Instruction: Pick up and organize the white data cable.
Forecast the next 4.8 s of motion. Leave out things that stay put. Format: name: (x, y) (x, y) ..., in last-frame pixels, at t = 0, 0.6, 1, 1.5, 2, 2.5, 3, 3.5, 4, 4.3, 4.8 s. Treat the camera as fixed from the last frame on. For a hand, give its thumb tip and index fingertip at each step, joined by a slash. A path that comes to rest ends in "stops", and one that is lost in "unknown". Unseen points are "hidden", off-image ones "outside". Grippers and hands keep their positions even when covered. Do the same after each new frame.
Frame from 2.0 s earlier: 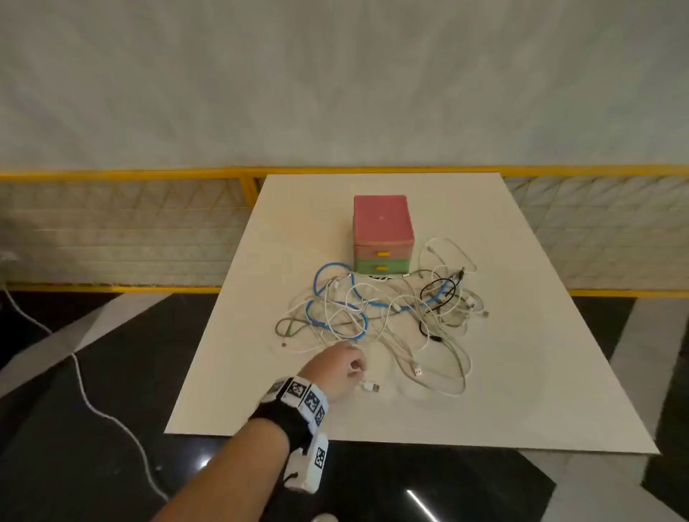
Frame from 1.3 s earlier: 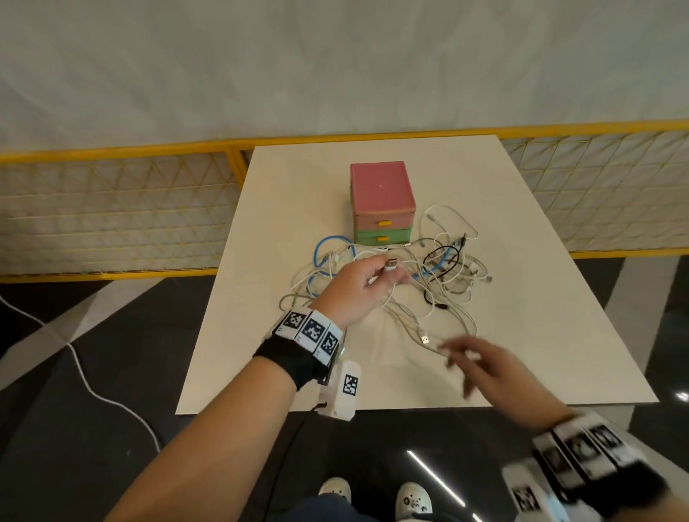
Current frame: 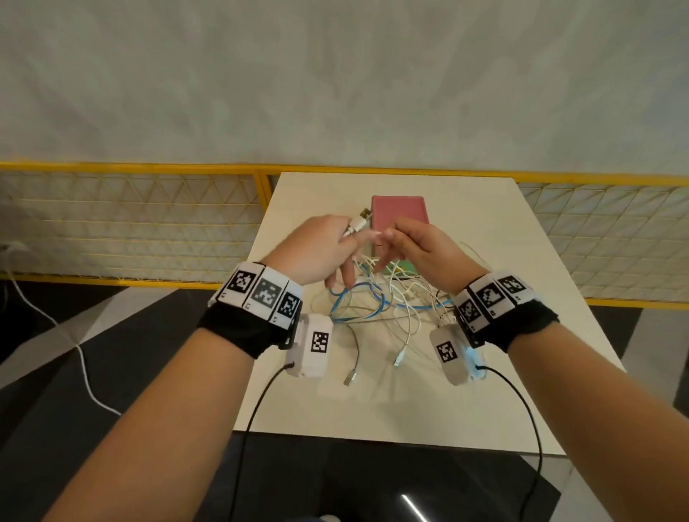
white USB cable: (375, 239) (381, 238) (362, 192) (380, 198) (402, 197) (409, 209) (406, 341) (407, 347) (370, 336) (362, 360) (316, 354)
left hand: (377, 228)/(359, 251) (386, 215)/(385, 229) (323, 152)/(339, 163) (347, 156)/(356, 178) (379, 166)/(386, 180) (394, 200)/(392, 196) (421, 192)/(455, 235) (419, 225)/(446, 245) (382, 201)/(399, 199) (377, 228)/(393, 208) (344, 262)/(365, 296)
right hand: (385, 231)/(385, 250) (381, 217)/(378, 234) (400, 229)/(400, 251) (408, 234)/(412, 256) (410, 211)/(411, 231) (424, 224)/(421, 242) (413, 315)/(413, 326) (399, 305)/(392, 324) (378, 351)/(364, 353) (359, 309)/(353, 331) (370, 373)/(349, 367)

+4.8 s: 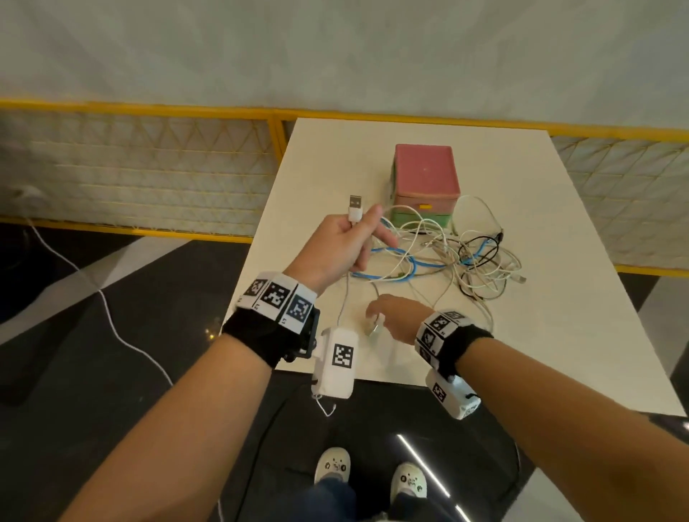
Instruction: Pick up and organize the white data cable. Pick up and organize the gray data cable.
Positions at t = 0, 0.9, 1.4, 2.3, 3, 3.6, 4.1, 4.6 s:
white USB cable: (346, 296) (357, 304) (387, 289) (357, 219) (374, 210) (351, 347) (343, 337) (335, 331)
gray USB cable: (377, 293) (407, 233) (414, 225) (392, 188) (402, 180) (437, 195) (437, 183) (421, 170)
left hand: (378, 204)/(397, 241) (395, 213)/(404, 242) (420, 184)/(431, 217) (346, 63)/(368, 119) (356, 17)/(380, 83) (433, 200)/(430, 216) (409, 165)/(400, 163) (377, 120)/(387, 103)
right hand: (390, 321)/(368, 315) (402, 240)/(388, 255) (416, 236)/(403, 251) (422, 206)/(411, 216) (424, 221)/(402, 212) (445, 194)/(431, 178) (441, 212)/(434, 225) (471, 200)/(465, 219)

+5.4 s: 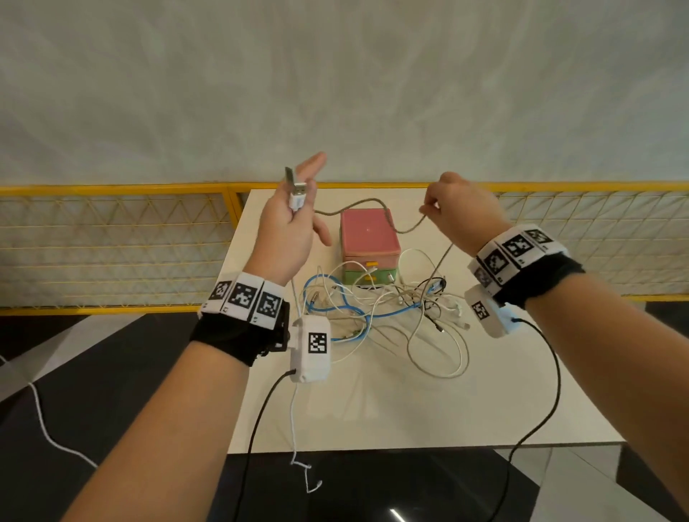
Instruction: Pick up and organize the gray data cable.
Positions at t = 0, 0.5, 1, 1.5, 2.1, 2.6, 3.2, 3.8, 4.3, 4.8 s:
white USB cable: (294, 393) (337, 396) (342, 391) (324, 389) (326, 389) (328, 384) (318, 396) (338, 359) (331, 366) (326, 374)
gray USB cable: (394, 224) (396, 206) (394, 202) (390, 244) (409, 268) (366, 225) (341, 210) (379, 351) (466, 365) (562, 366)
left hand: (309, 180)/(323, 156) (362, 196)/(373, 217) (366, 187)/(376, 207) (382, 215)/(380, 229) (388, 208)/(392, 200) (335, 151)/(344, 176) (325, 189)/(334, 209) (418, 264)/(408, 242) (377, 262)/(388, 242) (381, 268)/(394, 255)
right hand: (422, 201)/(431, 202) (399, 188)/(396, 196) (405, 212)/(393, 218) (383, 201)/(379, 205) (390, 212)/(383, 219) (416, 234)/(409, 245) (410, 223)/(403, 207) (420, 293)/(405, 318) (445, 325)/(432, 327) (504, 246)/(468, 244)

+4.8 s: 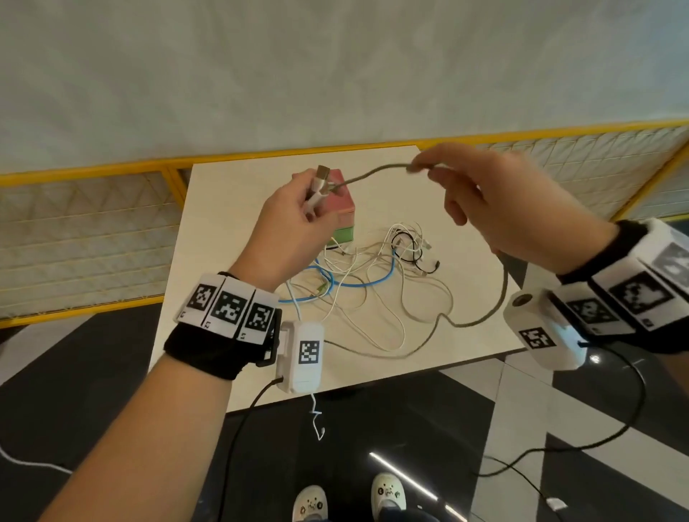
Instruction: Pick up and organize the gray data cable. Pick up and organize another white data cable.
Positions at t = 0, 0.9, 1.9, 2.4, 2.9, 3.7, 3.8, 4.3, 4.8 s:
white USB cable: (297, 310) (377, 338) (317, 283) (265, 304) (266, 319) (272, 295) (266, 294) (289, 325) (283, 348)
gray USB cable: (490, 264) (382, 349) (320, 285) (264, 297) (264, 320) (272, 291) (264, 289) (302, 323) (294, 346)
white USB cable: hidden hidden (338, 280) (314, 280) (307, 252) (319, 199) (323, 194) (313, 193) (340, 166)
left hand: (335, 206)/(345, 195) (389, 197)/(393, 176) (259, 127)/(260, 168) (257, 201)/(267, 237) (269, 243)/(284, 267) (309, 219)/(312, 221) (296, 212)/(306, 220) (305, 161)/(317, 165) (305, 206)/(317, 216)
right hand: (437, 168)/(408, 172) (360, 257)/(353, 278) (353, 325)/(347, 325) (316, 293)/(315, 277) (298, 254)/(298, 267) (325, 184)/(313, 191) (333, 175)/(322, 178) (309, 209)/(306, 218) (338, 141)/(327, 141)

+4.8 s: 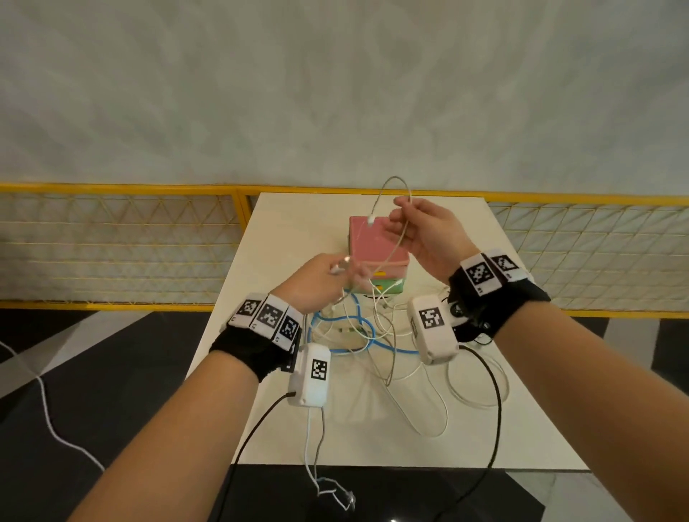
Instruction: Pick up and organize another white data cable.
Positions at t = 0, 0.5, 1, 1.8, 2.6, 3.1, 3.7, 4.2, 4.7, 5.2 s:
white USB cable: (309, 420) (337, 405) (338, 327) (305, 401) (287, 413) (328, 433) (317, 437) (347, 392) (400, 463) (421, 458)
gray USB cable: (322, 420) (354, 409) (342, 321) (320, 405) (300, 414) (341, 434) (332, 439) (349, 389) (407, 464) (424, 458)
white USB cable: (403, 231) (361, 266) (366, 266) (355, 291) (386, 269) (405, 254) (412, 244) (407, 494) (410, 497) (427, 482)
left hand: (359, 265)/(369, 277) (353, 219)/(370, 227) (355, 213)/(376, 219) (283, 170)/(266, 212) (304, 201)/(307, 206) (362, 215)/(359, 245) (364, 212)/(361, 238) (414, 264)/(384, 311) (435, 296)/(409, 347) (436, 283)/(428, 320)
right hand: (404, 204)/(393, 202) (359, 273)/(356, 285) (358, 278)/(355, 289) (407, 312)/(417, 337) (455, 286)/(454, 307) (434, 270)/(431, 291) (447, 262)/(440, 278) (405, 430)/(425, 451) (391, 383)/(376, 392) (399, 355)/(390, 374)

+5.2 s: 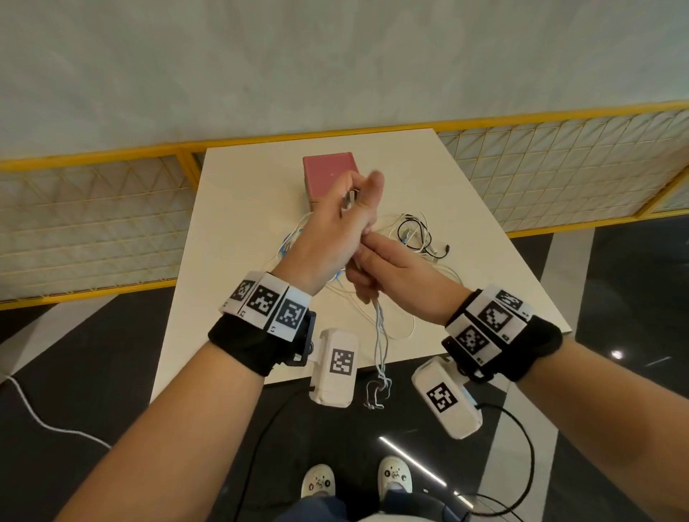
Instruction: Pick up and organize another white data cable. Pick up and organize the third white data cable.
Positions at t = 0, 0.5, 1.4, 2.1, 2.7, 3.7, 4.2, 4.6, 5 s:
white USB cable: (379, 321) (390, 304) (411, 281) (307, 264) (309, 279) (322, 247) (314, 315) (305, 315) (314, 326)
gray USB cable: (381, 321) (393, 304) (416, 280) (304, 257) (311, 277) (318, 240) (282, 236) (277, 236) (304, 328)
white USB cable: (382, 328) (388, 314) (413, 288) (312, 270) (310, 281) (323, 249) (316, 319) (307, 319) (314, 329)
white USB cable: (407, 332) (407, 332) (407, 332) (407, 332) (384, 267) (329, 217) (336, 177) (351, 143) (373, 176)
left hand: (373, 170)/(372, 207) (377, 163)/(387, 158) (410, 165)/(427, 185) (298, 137)/(282, 181) (316, 183)/(325, 213) (289, 130)/(305, 166) (301, 111)/(333, 138) (299, 117)/(301, 151) (355, 159)/(355, 188)
right hand: (353, 247)/(347, 263) (371, 215)/(363, 239) (385, 209)/(376, 222) (378, 327)/(358, 304) (381, 257)/(381, 252) (337, 231)/(345, 253) (347, 178)/(350, 198) (374, 157)/(374, 178) (354, 167)/(353, 179)

